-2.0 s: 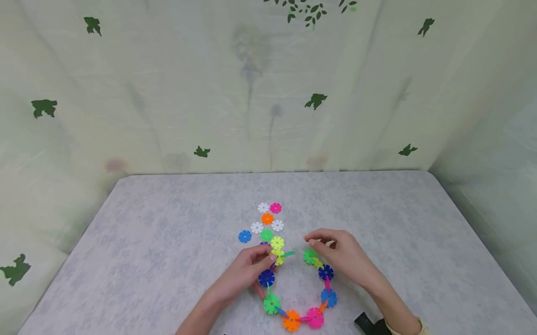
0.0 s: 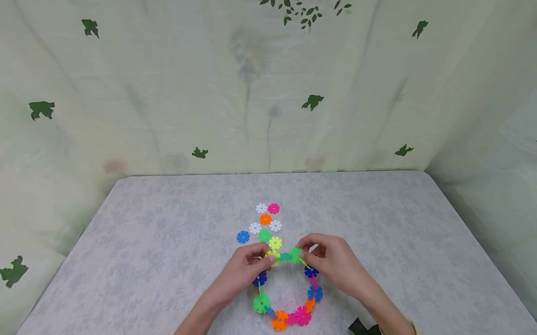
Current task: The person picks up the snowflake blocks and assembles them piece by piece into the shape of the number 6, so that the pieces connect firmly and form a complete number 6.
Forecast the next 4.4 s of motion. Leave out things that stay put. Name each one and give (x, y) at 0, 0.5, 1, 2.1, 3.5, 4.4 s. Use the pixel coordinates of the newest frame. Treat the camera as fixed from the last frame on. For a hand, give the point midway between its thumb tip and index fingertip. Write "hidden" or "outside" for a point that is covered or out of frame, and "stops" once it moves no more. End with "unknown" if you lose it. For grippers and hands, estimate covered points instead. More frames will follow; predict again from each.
multicolored snowflake block ring assembly: (296, 255) (295, 256) (294, 256) (296, 257) (291, 265) (295, 277)
yellow snowflake block: (275, 243) (275, 243) (275, 243) (275, 243) (283, 243) (280, 266)
left hand: (267, 260) (267, 260) (267, 261) (269, 262) (259, 271) (265, 273)
right hand: (290, 253) (290, 254) (290, 256) (292, 254) (275, 241) (276, 263)

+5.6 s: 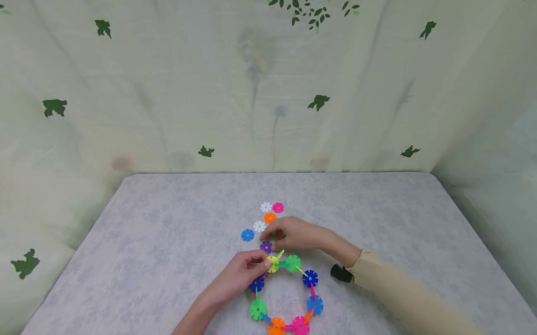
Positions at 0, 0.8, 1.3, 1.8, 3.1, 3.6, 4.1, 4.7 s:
multicolored snowflake block ring assembly: (294, 263) (295, 248) (300, 242) (300, 245) (291, 255) stops
yellow snowflake block: (280, 255) (279, 242) (286, 237) (287, 242) (279, 247) stops
purple snowflake block: (266, 247) (290, 228) (298, 228) (293, 233) (285, 240) stops
blue snowflake block: (248, 235) (248, 235) (248, 235) (248, 235) (248, 235) (251, 236) (255, 232) (287, 224)
left hand: (264, 266) (264, 252) (273, 246) (273, 250) (265, 259) (264, 259) (266, 256) (270, 244)
right hand: (261, 245) (281, 226) (292, 225) (287, 230) (238, 232) (243, 236) (251, 232) (281, 224)

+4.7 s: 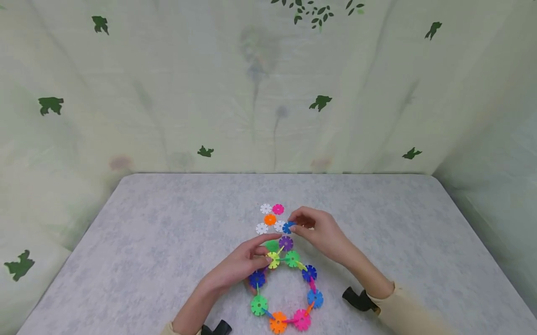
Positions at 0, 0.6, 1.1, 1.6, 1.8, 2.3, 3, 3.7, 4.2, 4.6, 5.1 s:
multicolored snowflake block ring assembly: (292, 260) (294, 258) (295, 257) (297, 262) (298, 264) (298, 266) (292, 270) (288, 278) (288, 274) (288, 267) (288, 272)
yellow snowflake block: (280, 250) (282, 250) (281, 249) (284, 253) (286, 254) (285, 256) (277, 264) (274, 269) (274, 265) (274, 261) (276, 267)
purple snowflake block: (286, 244) (289, 242) (289, 242) (291, 245) (292, 247) (293, 249) (284, 255) (281, 261) (280, 257) (279, 252) (283, 257)
blue snowflake block: (288, 227) (299, 235) (299, 234) (299, 238) (300, 240) (300, 242) (291, 246) (288, 252) (285, 248) (285, 242) (289, 247)
green snowflake block: (272, 246) (272, 246) (272, 246) (272, 246) (272, 246) (272, 246) (272, 246) (272, 246) (280, 240) (295, 231) (295, 238)
left hand: (270, 247) (270, 246) (271, 246) (274, 250) (275, 251) (275, 253) (274, 260) (269, 266) (271, 260) (271, 255) (274, 259)
right hand: (281, 227) (294, 233) (295, 234) (294, 236) (294, 237) (293, 240) (285, 241) (265, 244) (274, 237) (287, 228) (287, 233)

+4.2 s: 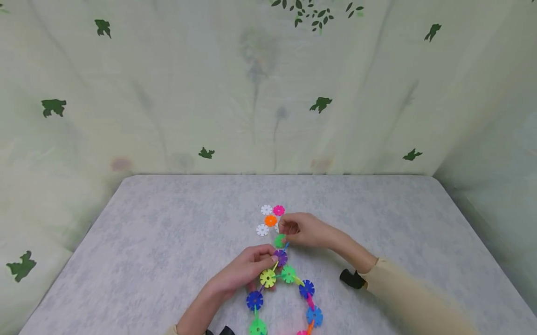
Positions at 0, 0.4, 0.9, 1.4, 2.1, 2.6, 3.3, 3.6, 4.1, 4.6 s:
multicolored snowflake block ring assembly: (289, 274) (288, 268) (289, 273) (290, 270) (280, 278) (279, 277) (282, 280) (283, 281) stops
yellow snowflake block: (275, 266) (275, 262) (277, 268) (276, 265) (266, 274) (265, 273) (268, 276) (268, 277) (268, 278) (266, 281)
purple snowflake block: (280, 258) (280, 253) (283, 258) (282, 255) (270, 265) (268, 265) (272, 267) (273, 267) (273, 268) (271, 270)
blue snowflake block: (285, 248) (285, 243) (289, 248) (287, 247) (274, 255) (274, 254) (276, 256) stops
green snowflake block: (280, 241) (296, 232) (296, 239) (294, 237) (281, 245) (279, 243) (282, 245) stops
white snowflake block: (281, 226) (281, 226) (281, 226) (281, 226) (281, 226) (279, 229) (294, 234) (298, 236) (292, 242) (289, 246)
left hand: (271, 261) (272, 255) (275, 260) (275, 255) (271, 249) (269, 249) (272, 251) stops
right hand: (275, 238) (288, 228) (288, 234) (286, 232) (275, 235) (274, 228) (288, 234) (291, 239) (288, 242) (285, 246)

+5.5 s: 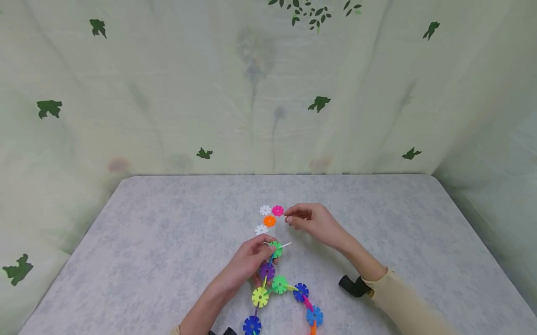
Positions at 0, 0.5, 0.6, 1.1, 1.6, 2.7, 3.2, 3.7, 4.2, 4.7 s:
green snowflake block: (276, 249) (276, 251) (275, 250) (274, 250) (274, 250) (274, 252) (273, 253) (272, 253) (265, 251) (264, 250)
pink snowflake block: (278, 210) (277, 211) (277, 211) (281, 214) (294, 226) (294, 243) (292, 244) (289, 244) (285, 242) (284, 242)
right hand: (278, 218) (269, 208) (268, 209) (273, 214) (285, 227) (285, 239) (283, 241) (280, 235) (268, 220) (265, 223)

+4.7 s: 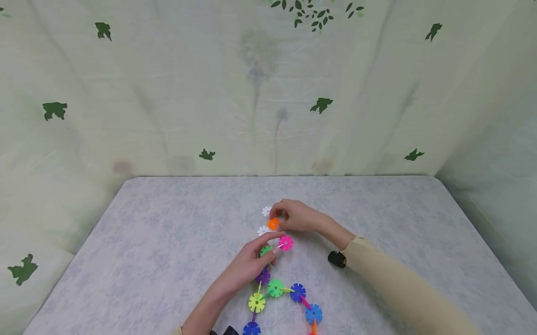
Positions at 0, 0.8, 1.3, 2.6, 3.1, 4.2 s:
green snowflake block: (266, 251) (266, 250) (266, 248) (260, 260) stops
pink snowflake block: (286, 243) (285, 241) (286, 238) (276, 246) (277, 247) (273, 243)
orange snowflake block: (274, 224) (298, 232) (299, 239) (287, 247) (288, 249) (285, 245)
white snowflake block: (267, 211) (267, 211) (267, 211) (267, 211) (268, 213) (297, 238)
right hand: (267, 224) (292, 232) (294, 241) (274, 212) (260, 215) (288, 236)

